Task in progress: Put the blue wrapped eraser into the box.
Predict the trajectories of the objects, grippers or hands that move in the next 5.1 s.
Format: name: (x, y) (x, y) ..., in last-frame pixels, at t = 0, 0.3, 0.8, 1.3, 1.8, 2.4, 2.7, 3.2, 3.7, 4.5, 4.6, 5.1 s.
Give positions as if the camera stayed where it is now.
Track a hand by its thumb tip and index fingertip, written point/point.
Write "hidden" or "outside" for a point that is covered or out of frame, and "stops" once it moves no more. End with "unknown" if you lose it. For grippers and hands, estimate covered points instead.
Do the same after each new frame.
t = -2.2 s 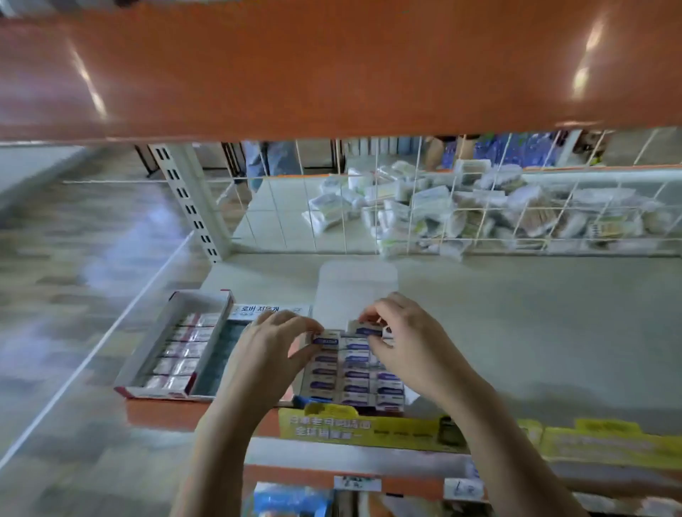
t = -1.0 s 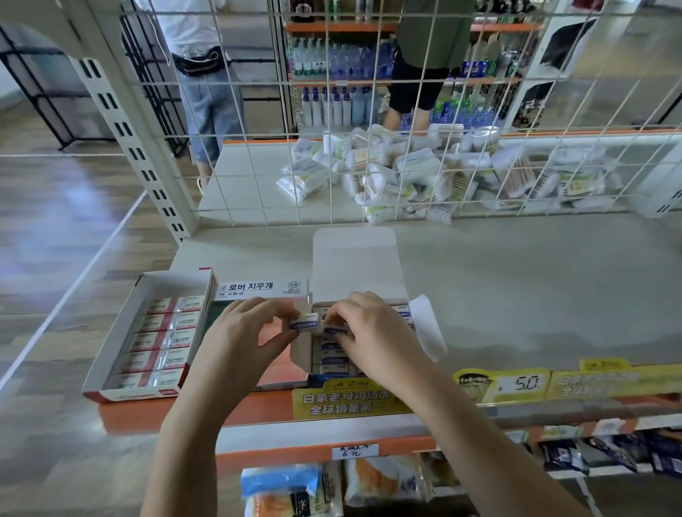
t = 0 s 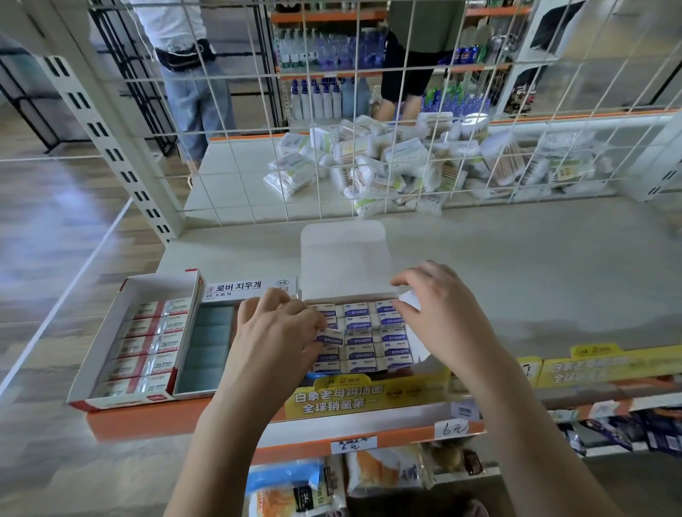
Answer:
blue and white wrapped eraser: hidden hidden hidden hidden hidden hidden hidden outside outside (461, 290) (429, 293) (315, 326)
blue and white wrapped eraser: hidden hidden hidden hidden hidden outside outside outside outside (513, 275) (483, 274) (379, 326)
left hand: (324, 350)/(322, 330) (320, 347)/(314, 328) (322, 335)/(316, 321) (339, 317)/(334, 297) (587, 280)/(583, 254) outside outside outside outside (447, 302)/(448, 287) (412, 307)/(416, 293) (319, 339)/(318, 321)
right hand: (395, 293)/(391, 274) (404, 297)/(400, 278) (404, 300)/(400, 282) (391, 297)/(386, 274) (569, 285)/(560, 256) outside outside outside outside (506, 286)/(506, 267) (479, 285)/(481, 267) (379, 329)/(372, 310)

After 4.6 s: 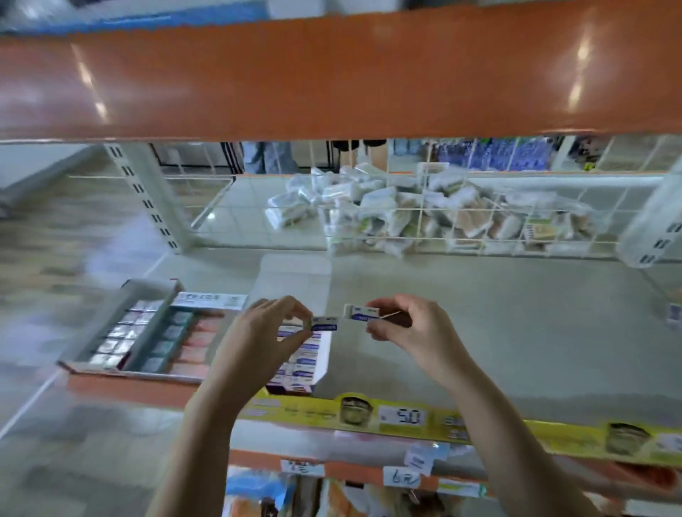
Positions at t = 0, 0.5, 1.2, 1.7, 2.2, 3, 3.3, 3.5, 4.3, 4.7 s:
blue and white wrapped eraser: (324, 324) (232, 336) (220, 340) (260, 347) (301, 354) hidden hidden hidden hidden hidden
blue and white wrapped eraser: (361, 313) (275, 344) (268, 352) (278, 351) hidden hidden hidden hidden hidden hidden
left hand: (307, 333)/(309, 321) (234, 348)/(234, 332) (222, 352)/(222, 336) (265, 363)/(263, 348) (302, 346)/(306, 335) (343, 328)/(350, 315) (499, 351)/(509, 321) (598, 383)/(601, 355) (663, 303)/outside (672, 307)/(668, 298)
right hand: (368, 324)/(367, 308) (281, 348)/(282, 331) (279, 366)/(281, 352) (314, 349)/(319, 326) (330, 342)/(336, 318) (363, 330)/(369, 306) (498, 349)/(502, 325) (611, 376)/(613, 350) outside outside

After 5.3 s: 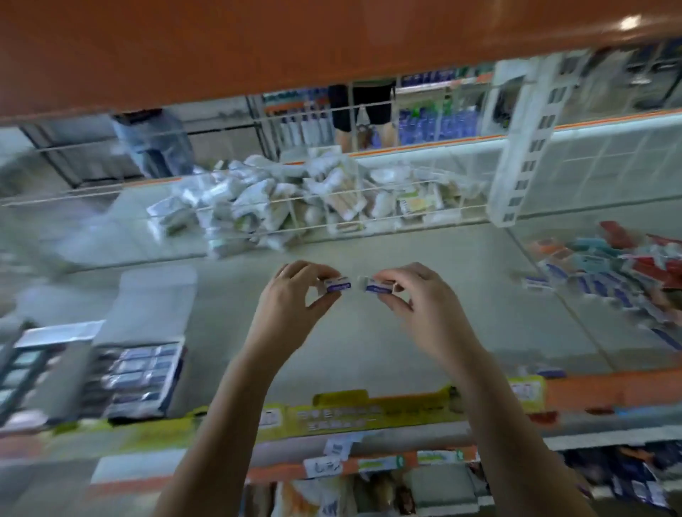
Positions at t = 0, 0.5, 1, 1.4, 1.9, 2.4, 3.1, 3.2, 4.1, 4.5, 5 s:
blue and white wrapped eraser: (337, 285) (126, 355) (70, 369) (60, 363) (52, 363) (107, 388) (119, 392) (123, 392) hidden hidden hidden
blue and white wrapped eraser: (377, 287) (163, 345) (97, 387) (89, 396) (85, 395) hidden hidden hidden hidden hidden hidden
left hand: (334, 293)/(335, 277) (124, 363)/(130, 341) (69, 381)/(70, 362) (58, 372)/(59, 356) (52, 373)/(51, 357) (111, 398)/(111, 382) (123, 407)/(115, 389) (126, 405)/(115, 389) (476, 339)/(487, 315) (554, 311)/(561, 292) (532, 283)/(531, 272)
right hand: (380, 295)/(376, 278) (166, 349)/(163, 331) (101, 385)/(104, 367) (89, 392)/(99, 377) (77, 394)/(93, 371) (171, 344)/(187, 323) (179, 349)/(188, 324) (179, 349)/(188, 324) (462, 353)/(474, 327) (633, 362)/(643, 336) (643, 301)/(652, 291)

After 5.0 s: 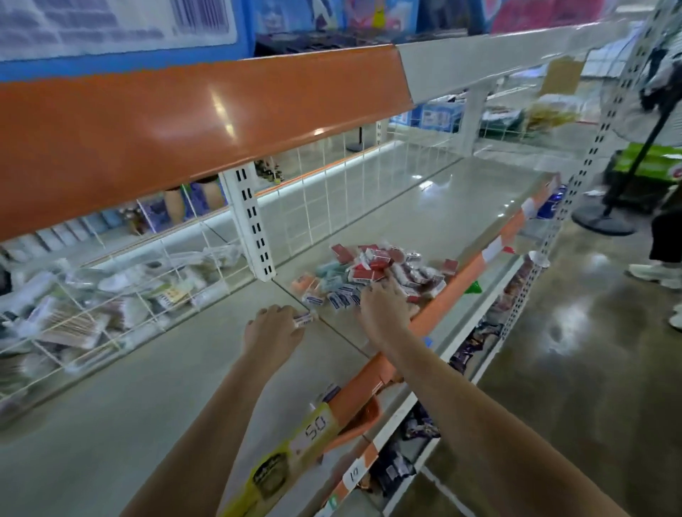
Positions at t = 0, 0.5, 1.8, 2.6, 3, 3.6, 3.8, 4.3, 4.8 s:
blue and white wrapped eraser: (305, 319) (291, 329) (77, 436) outside outside outside outside outside outside
blue and white wrapped eraser: hidden (348, 316) (148, 414) outside outside outside outside stops
left hand: (298, 321)/(296, 311) (289, 331)/(288, 328) (103, 436)/(104, 424) outside outside outside outside outside outside
right hand: (365, 298)/(369, 288) (348, 316)/(356, 303) (160, 423)/(160, 405) outside outside outside outside outside outside

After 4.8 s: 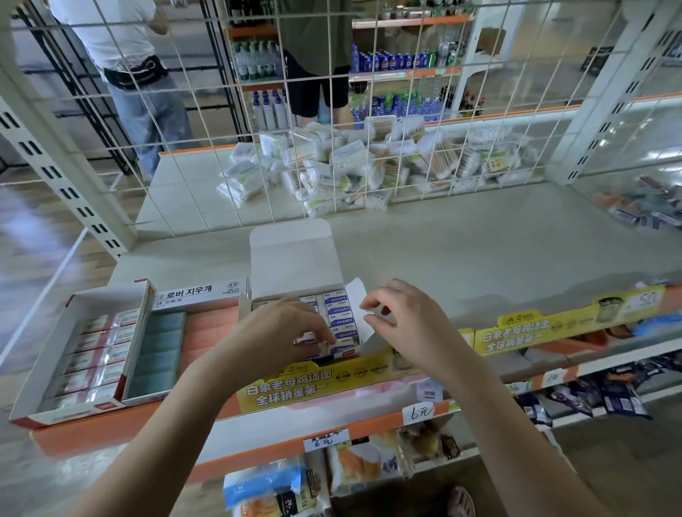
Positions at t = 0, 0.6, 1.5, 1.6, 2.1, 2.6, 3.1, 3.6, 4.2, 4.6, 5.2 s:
blue and white wrapped eraser: hidden hidden hidden (651, 228) (651, 228) (657, 229) (661, 246) (638, 225) (404, 256) (274, 299) (257, 326)
blue and white wrapped eraser: hidden hidden hidden hidden outside outside outside outside (461, 240) (330, 300) (305, 344)
left hand: (328, 346)/(339, 335) (360, 307)/(375, 303) (657, 241)/(651, 228) (654, 237)/(647, 226) (646, 227)/(648, 216) (637, 226)/(663, 217) (666, 242)/(663, 229) (636, 225)/(638, 218) (394, 270)/(411, 249) (264, 314)/(272, 291) (263, 338)/(268, 316)
right hand: (363, 309)/(360, 301) (387, 292)/(379, 285) outside outside outside outside outside outside/(680, 221) (456, 248)/(443, 235) (328, 301)/(314, 289) (301, 346)/(296, 334)

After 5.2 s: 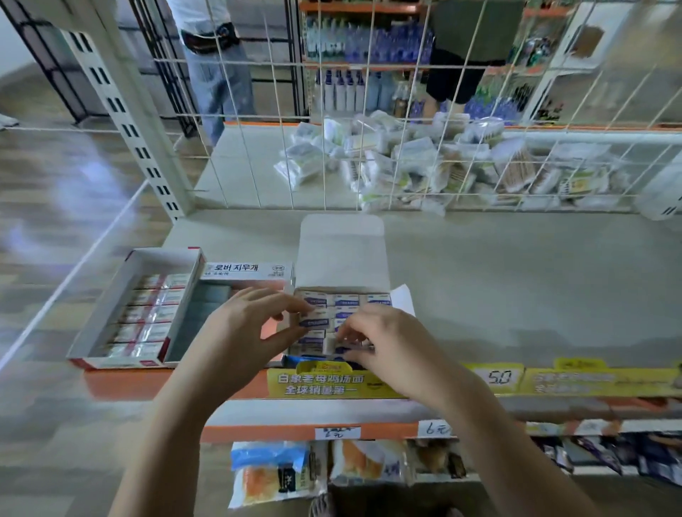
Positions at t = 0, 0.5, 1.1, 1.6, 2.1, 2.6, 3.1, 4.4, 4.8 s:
blue and white wrapped eraser: (299, 318) (295, 327) (304, 343) (308, 349) (308, 353) (311, 352) hidden hidden hidden
left hand: (304, 331)/(312, 309) (300, 340)/(308, 316) (297, 346)/(307, 322) (306, 345)/(320, 326) (316, 335)/(319, 329) (328, 333)/(330, 325) (578, 292)/(582, 260) outside outside
right hand: (339, 346)/(335, 331) (352, 336)/(344, 342) (327, 341)/(318, 337) (346, 332)/(335, 325) (346, 333)/(338, 328) (362, 322)/(355, 316) (587, 308)/(584, 272) outside outside

